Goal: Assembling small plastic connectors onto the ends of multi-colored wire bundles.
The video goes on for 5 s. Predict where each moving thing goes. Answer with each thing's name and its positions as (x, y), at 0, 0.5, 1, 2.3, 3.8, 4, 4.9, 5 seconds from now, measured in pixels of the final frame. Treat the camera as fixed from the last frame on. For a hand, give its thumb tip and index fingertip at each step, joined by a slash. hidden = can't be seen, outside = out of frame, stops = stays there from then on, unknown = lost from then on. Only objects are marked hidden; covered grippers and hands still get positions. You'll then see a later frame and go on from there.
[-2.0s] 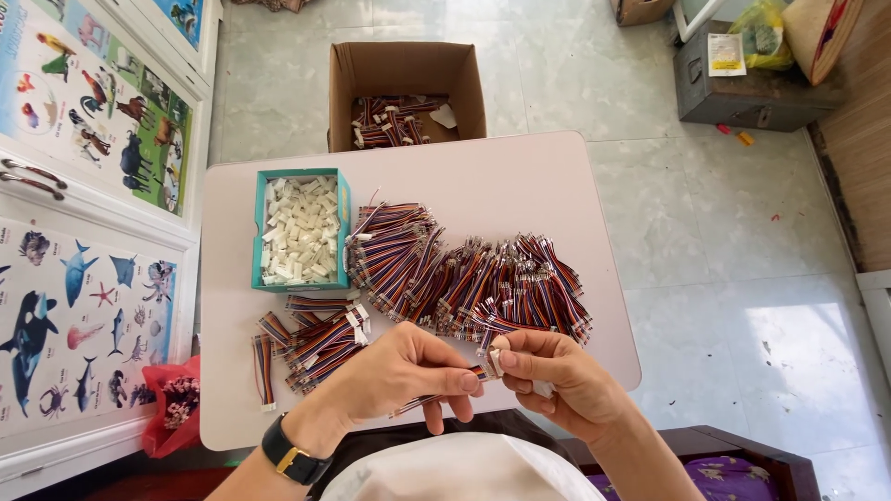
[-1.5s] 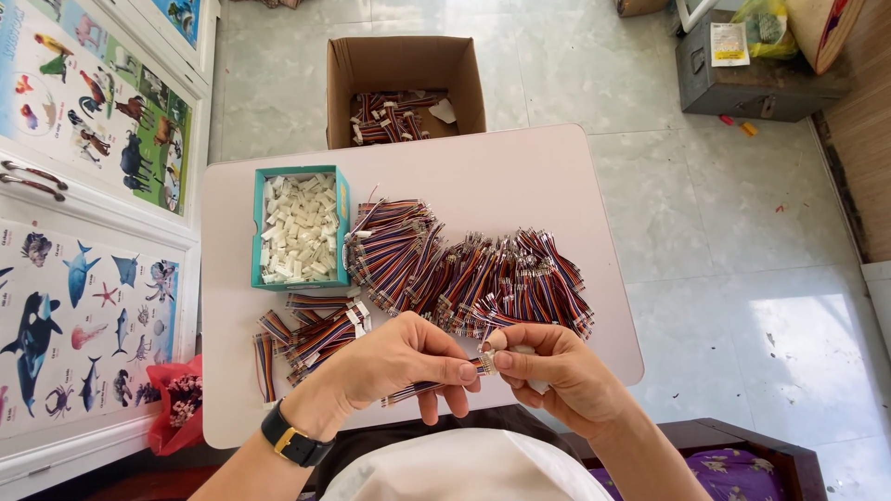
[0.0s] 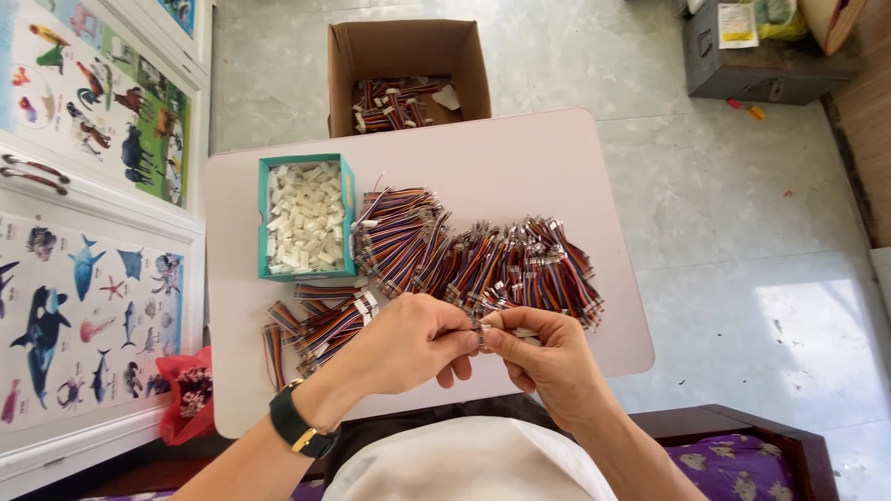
multi-colored wire bundle: (448, 338) (371, 325) hidden hidden hidden hidden hidden hidden
small white plastic connector: (483, 335) (397, 318) hidden hidden hidden hidden hidden hidden
multi-colored wire bundle: hidden hidden hidden (486, 348) (448, 343) (455, 340) (433, 284) (432, 285)
small white plastic connector: hidden hidden hidden hidden (491, 324) (498, 324) (494, 261) (493, 261)
handful of white plastic connectors: (525, 334) hidden hidden (556, 341) (531, 345) (533, 340) (533, 285) (532, 286)
left hand: (474, 346)/(461, 375) (387, 329)/(393, 319) (383, 308)/(383, 282) (504, 325)/(518, 337) (475, 317)/(490, 324) (485, 321)/(498, 329) (478, 272)/(482, 278) (476, 271)/(480, 278)
right hand: (492, 336)/(487, 331) (583, 274)/(567, 287) (573, 308)/(585, 309) (522, 300)/(509, 313) (507, 321)/(489, 306) (506, 317)/(489, 283) (506, 258)/(490, 246) (506, 259)/(492, 247)

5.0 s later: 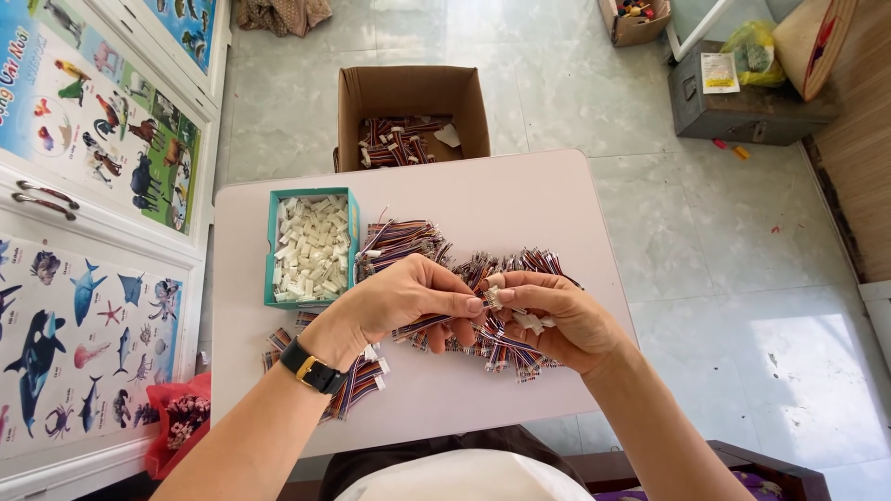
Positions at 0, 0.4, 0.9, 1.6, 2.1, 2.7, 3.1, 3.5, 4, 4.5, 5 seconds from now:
small white plastic connector: (494, 296) (488, 302) (485, 309) stops
left hand: (479, 307)/(482, 313) (475, 313)/(477, 319) (474, 323)/(472, 326) (470, 326)/(470, 324) (470, 317)/(464, 328) (470, 323)/(464, 331) (471, 325)/(467, 333) (468, 307)/(480, 329) (468, 312)/(468, 338) (471, 308)/(466, 324) (468, 311)/(462, 320)
right hand: (507, 295)/(493, 282) (501, 300)/(489, 285) (496, 307)/(487, 296) (492, 307)/(486, 296) stops

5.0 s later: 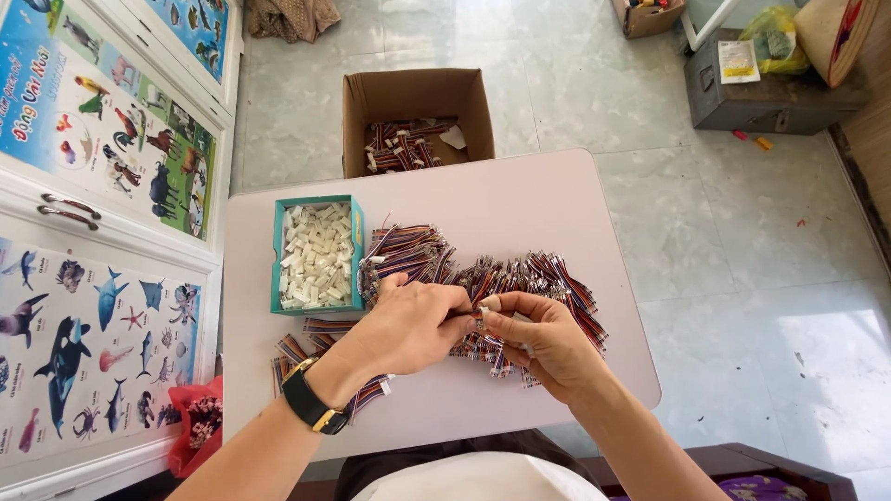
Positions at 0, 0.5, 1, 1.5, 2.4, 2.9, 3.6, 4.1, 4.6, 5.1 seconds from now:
small white plastic connector: (482, 315) (483, 309) (463, 322) hidden hidden hidden hidden hidden hidden hidden
bunch of wire bundles with white connectors: (334, 356) (334, 356) (334, 356) (341, 373) (334, 401) (321, 126) (384, 90) stops
wire bundle with white connector: (280, 376) (280, 376) (280, 376) (280, 376) (280, 376) (280, 376) (280, 376) (377, 346) (378, 231) hidden
few wire bundles with white connectors: hidden hidden hidden hidden hidden hidden (361, 337) (386, 339) (375, 216) hidden
handful of white plastic connectors: hidden hidden hidden (531, 350) hidden hidden (520, 240) (539, 235) (541, 251) (542, 268)
left hand: (469, 320)/(463, 329) (470, 323)/(467, 325) (455, 333)/(449, 334) (380, 438)/(344, 334) (346, 406)/(346, 394) (330, 135)/(335, 158) (303, 354)/(272, 356) (359, 341)/(363, 319) (373, 208)/(380, 215) (395, 169)/(388, 156)
right hand: (488, 318)/(486, 307) (487, 314)/(488, 306) (470, 327)/(465, 320) (503, 303)/(494, 310) (498, 331)/(486, 338) unknown

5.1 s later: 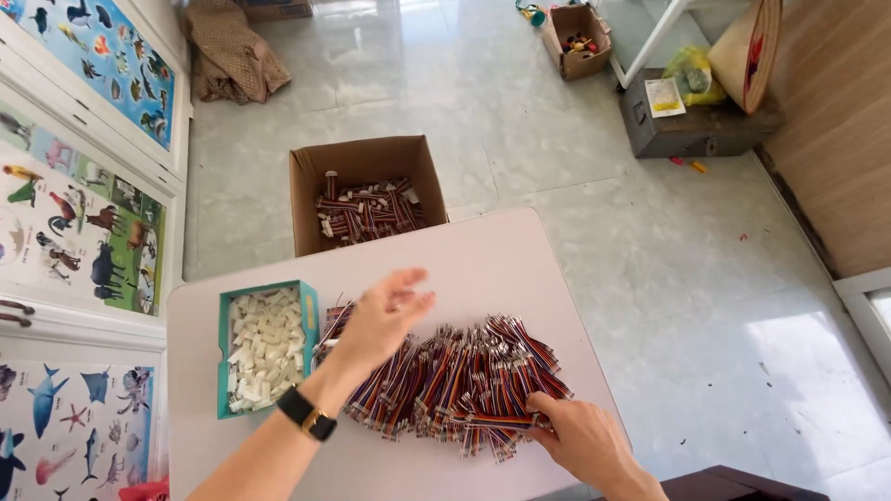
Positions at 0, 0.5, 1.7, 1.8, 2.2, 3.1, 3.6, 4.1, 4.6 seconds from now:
multi-colored wire bundle: (498, 420) (515, 363) (490, 410) (489, 414) (494, 390) (461, 420) (468, 426) (460, 426) (459, 423)
handful of white plastic connectors: (564, 406) (564, 429) hidden hidden hidden (529, 426) (534, 426) (542, 426) (544, 429)
left hand: (435, 296)/(430, 275) (512, 374)/(528, 365) (506, 399)/(513, 406) (508, 399)/(516, 405) (512, 365)/(515, 372) (489, 408)/(495, 416) (502, 421)/(508, 425) (501, 421)/(502, 425) (496, 423)/(497, 427)
right hand: (532, 434)/(535, 415) (540, 378)/(529, 385) (513, 374)/(504, 377) (514, 374)/(505, 378) (513, 342)/(507, 350) (516, 403)/(507, 387) (515, 400)/(502, 379) (525, 397)/(513, 388) (522, 404)/(513, 391)

